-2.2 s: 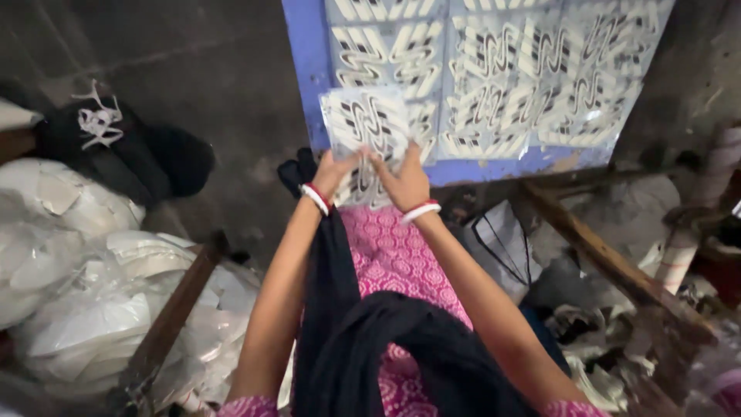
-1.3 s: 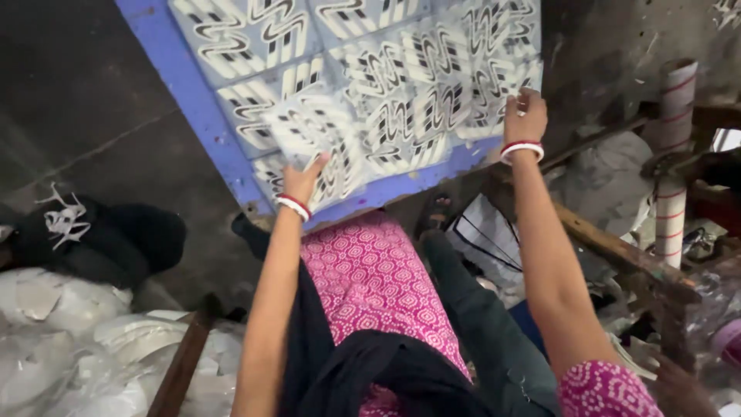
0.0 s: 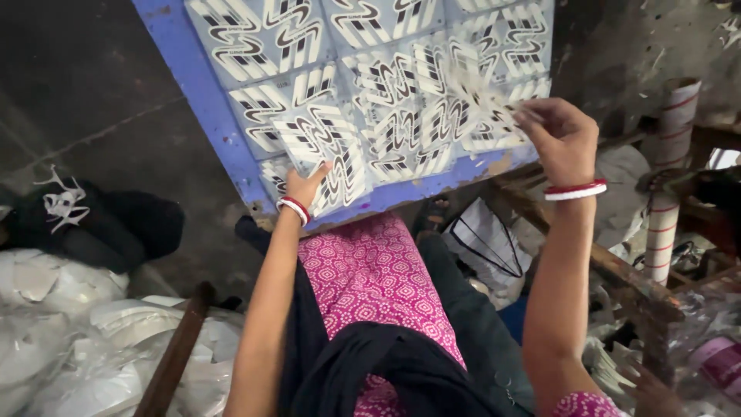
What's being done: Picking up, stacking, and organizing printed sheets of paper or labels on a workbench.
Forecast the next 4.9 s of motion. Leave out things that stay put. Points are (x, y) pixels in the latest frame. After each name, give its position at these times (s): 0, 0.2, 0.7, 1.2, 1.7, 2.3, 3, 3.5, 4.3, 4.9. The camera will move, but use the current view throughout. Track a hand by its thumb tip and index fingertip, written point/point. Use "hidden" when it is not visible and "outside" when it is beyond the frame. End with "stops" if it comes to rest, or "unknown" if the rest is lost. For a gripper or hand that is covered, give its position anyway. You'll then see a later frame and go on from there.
stack of printed sheets: (324, 153) (317, 154) (319, 150) (319, 141) (317, 140) (319, 143) (308, 149) (306, 152) (303, 152) (300, 158)
clear printed sheet: (484, 93) (408, 150) (442, 89) (441, 77) (498, 88) (428, 85) (451, 84) (402, 115) (376, 124) (332, 199)
left hand: (328, 165)/(321, 159) (315, 161)/(311, 159) (320, 158)/(313, 150) (322, 155)/(315, 148) (320, 153)/(311, 145) (320, 154)/(316, 148) (306, 159)/(301, 152) (279, 146)/(299, 154) (299, 155)/(292, 148) (261, 143)/(270, 153)
right hand: (520, 118)/(525, 107) (422, 158)/(414, 148) (429, 106)/(468, 90) (453, 95)/(469, 94) (516, 113)/(528, 106) (452, 99)/(461, 95) (460, 105)/(486, 85) (419, 131)/(444, 117) (386, 129)/(408, 119) (382, 194)/(365, 191)

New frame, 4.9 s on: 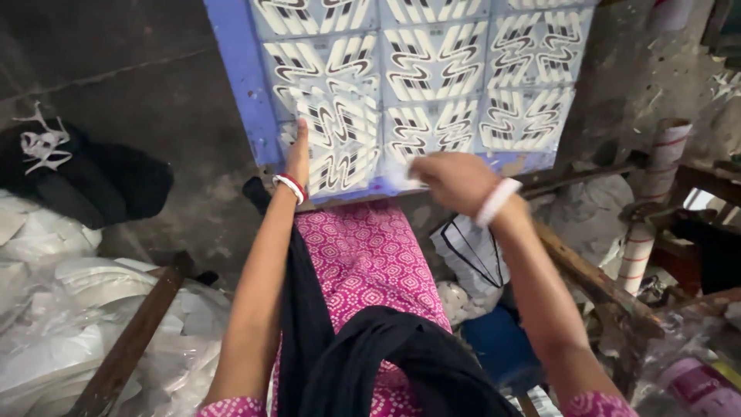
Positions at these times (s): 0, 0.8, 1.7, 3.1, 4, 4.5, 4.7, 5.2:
stack of printed sheets: (338, 141) (371, 184) (491, 153) (484, 179) (408, 220) (301, 200) (260, 159) outside
left hand: (302, 122)/(307, 134) (364, 196)/(362, 180) (446, 261)/(446, 259) (470, 192)/(467, 174) (400, 215)/(389, 202) (290, 213)/(290, 196) (227, 176)/(238, 158) outside
right hand: (432, 180)/(413, 176) (374, 201)/(404, 182) (494, 192)/(510, 166) (498, 189)/(503, 177) (437, 232)/(444, 206) (310, 206)/(317, 179) (275, 163)/(284, 132) outside

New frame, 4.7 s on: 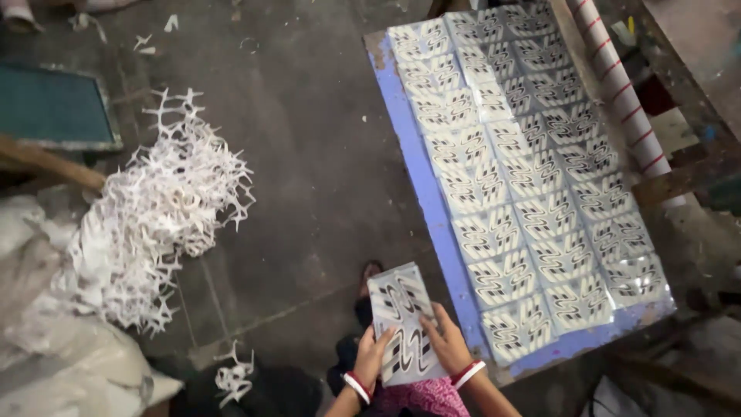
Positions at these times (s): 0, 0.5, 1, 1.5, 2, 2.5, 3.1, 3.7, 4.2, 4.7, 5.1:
stack of printed sheets: (404, 323) (385, 197) (331, 30) outside outside outside outside stops
left hand: (389, 328)/(393, 320) (378, 186)/(376, 184) (325, 7)/(320, 6) outside outside outside outside outside outside outside outside
right hand: (422, 322)/(426, 306) (404, 182)/(402, 175) (355, 13)/(356, 14) outside outside outside outside (419, 19)/(412, 32) (427, 56)/(402, 64) (422, 70)/(411, 70) (418, 72)/(408, 74)

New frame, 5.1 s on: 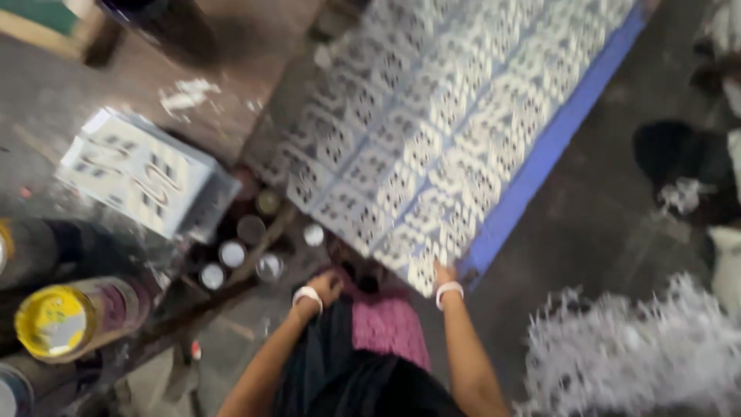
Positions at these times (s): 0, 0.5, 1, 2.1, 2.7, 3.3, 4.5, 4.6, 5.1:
bunch of clear printed sheets: (415, 257) (425, 242) (489, 221) (437, 227) (471, 252) (452, 242) (378, 193) (378, 201) (373, 200)
clear printed sheet: (350, 218) (350, 218) (350, 218) (345, 226) (344, 231) (346, 238) hidden hidden hidden
left hand: (342, 284)/(342, 278) (355, 268)/(352, 264) (363, 249)/(361, 246) (350, 226)/(334, 235) (339, 229)/(339, 241) (348, 234)/(338, 253) (345, 215)/(361, 221) (352, 209)/(358, 218) (366, 210)/(362, 217)
right hand: (434, 260)/(438, 265) (448, 253)/(449, 255) (506, 237)/(510, 233) (455, 235)/(455, 237) (488, 271)/(488, 270) (471, 264)/(474, 257) (397, 214)/(404, 206) (394, 223)/(401, 219) (396, 222)/(395, 232)

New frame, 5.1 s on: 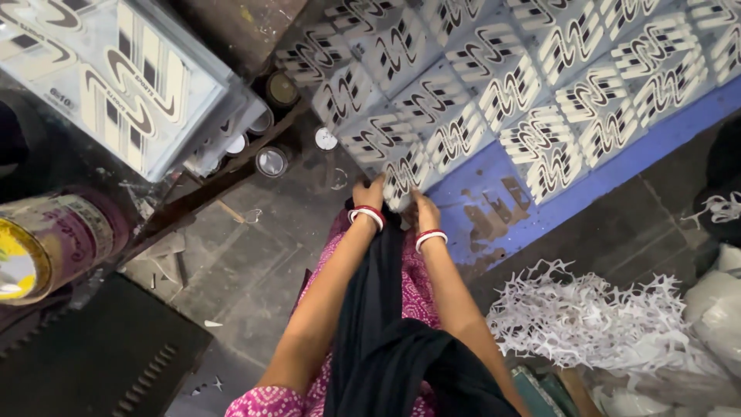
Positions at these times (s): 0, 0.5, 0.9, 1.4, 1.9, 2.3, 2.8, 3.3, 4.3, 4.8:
bunch of clear printed sheets: (391, 156) (391, 166) (387, 170) (383, 162) (381, 168) (373, 171) (372, 173) (382, 168) (394, 171) (387, 166)
clear printed sheet: (329, 79) (329, 79) (322, 82) (305, 66) (377, 156) hidden hidden hidden hidden hidden
clear printed sheet: (380, 32) (380, 32) (380, 32) (380, 32) (380, 32) (380, 32) (362, 16) (339, 5) hidden hidden
clear printed sheet: (442, 120) (442, 120) (442, 120) (442, 120) (442, 120) (442, 120) (442, 120) (442, 120) (442, 120) (453, 94)
left hand: (382, 173)/(376, 174) (321, 109)/(311, 103) (287, 68)/(268, 65) (286, 102)/(274, 90) (362, 174)/(346, 165) (317, 16)/(263, 8) (319, 27)/(297, 9) (309, 48)/(303, 34) (388, 179)/(384, 176) (387, 175)/(381, 173)
right hand: (415, 188)/(411, 195) (414, 193)/(418, 185) (410, 198)/(412, 191) (406, 188)/(407, 183) (421, 177)/(408, 172) (398, 194)/(400, 186) (397, 196)/(402, 189) (409, 190)/(409, 186) (418, 193)/(417, 185) (451, 123)/(489, 134)

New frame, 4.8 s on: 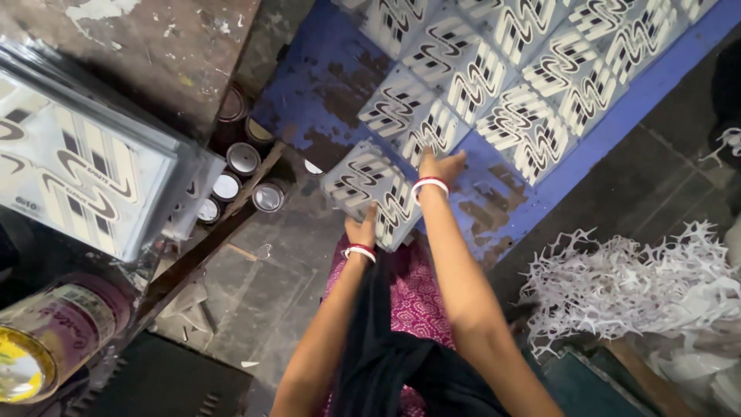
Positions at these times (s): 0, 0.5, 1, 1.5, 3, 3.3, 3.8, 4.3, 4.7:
bunch of clear printed sheets: (373, 195) (382, 192) (388, 186) (407, 184) (535, 174) (588, 157) (537, 154) (527, 157) (519, 160)
clear printed sheet: (412, 122) (422, 121) (432, 172) hidden hidden hidden hidden hidden hidden
clear printed sheet: (526, 133) (526, 133) (526, 133) (545, 120) outside (708, 161) hidden hidden hidden
clear printed sheet: (571, 81) (571, 81) (571, 81) (571, 81) (571, 81) (571, 81) (612, 68) (606, 60) (564, 161)
left hand: (374, 204)/(369, 202) (376, 203)/(371, 197) (357, 194)/(379, 181) (413, 202)/(402, 192) (535, 189)/(519, 173) (538, 165)/(538, 154) (535, 163)/(519, 159) (526, 168)/(507, 166) (517, 169)/(505, 169)
right hand: (426, 145)/(465, 149) (440, 145)/(444, 141) (440, 208)/(440, 194) (547, 151)/(580, 142) (688, 213)/(677, 198) (632, 184)/(618, 177) (610, 103)/(652, 94) (624, 88)/(613, 87) (565, 176)/(560, 168)

